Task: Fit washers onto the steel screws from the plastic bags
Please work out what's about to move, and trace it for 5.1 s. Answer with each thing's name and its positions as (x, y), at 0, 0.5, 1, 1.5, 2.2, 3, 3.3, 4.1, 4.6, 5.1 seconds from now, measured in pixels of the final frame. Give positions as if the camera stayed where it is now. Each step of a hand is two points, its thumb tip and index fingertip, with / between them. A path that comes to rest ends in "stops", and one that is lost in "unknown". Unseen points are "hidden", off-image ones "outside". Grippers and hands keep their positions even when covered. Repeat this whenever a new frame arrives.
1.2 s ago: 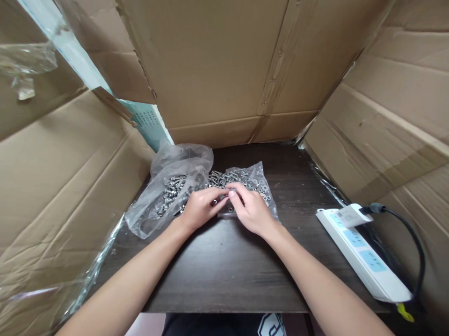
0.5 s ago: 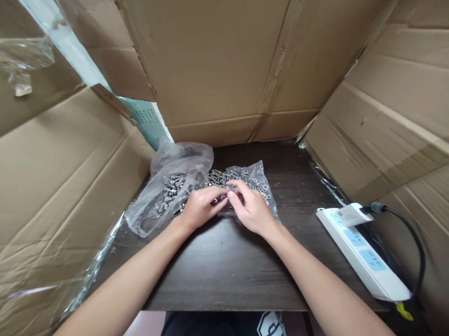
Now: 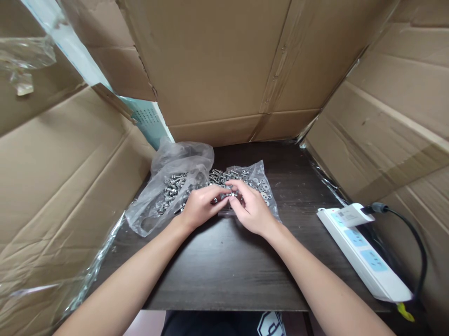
right hand: (232, 196)/(225, 185) (233, 190)/(226, 186) (235, 194)/(227, 183) (233, 194)/(226, 183) (238, 192)/(229, 183) (235, 185)/(228, 188) (237, 185)/(228, 187) (241, 184)/(231, 191) (232, 192)/(226, 184) (231, 195)/(226, 180)

